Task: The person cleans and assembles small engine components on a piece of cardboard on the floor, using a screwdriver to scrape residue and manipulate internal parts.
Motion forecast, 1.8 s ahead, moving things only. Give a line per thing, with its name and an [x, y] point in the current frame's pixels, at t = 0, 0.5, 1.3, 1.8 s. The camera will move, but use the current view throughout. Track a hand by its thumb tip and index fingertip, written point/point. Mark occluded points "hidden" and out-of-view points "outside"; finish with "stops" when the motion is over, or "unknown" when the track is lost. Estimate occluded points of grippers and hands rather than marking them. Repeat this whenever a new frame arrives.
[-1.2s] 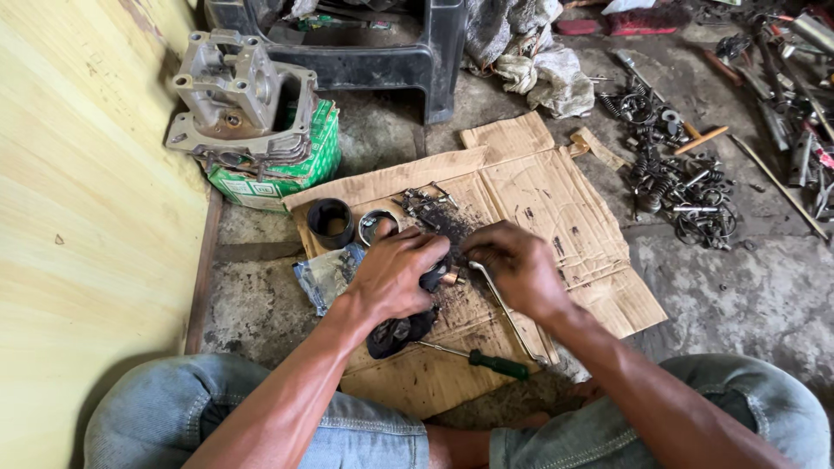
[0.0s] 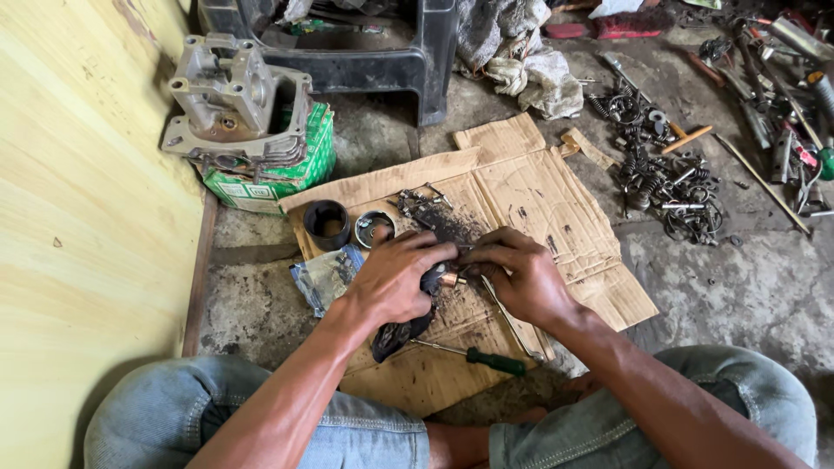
left hand: [415, 300]/[450, 246] [417, 307]/[443, 243] [403, 301]/[436, 260] [398, 297]/[441, 253]
right hand: [481, 269]/[466, 261] [476, 276]/[450, 282] [470, 285]/[437, 298] [465, 270]/[444, 281]

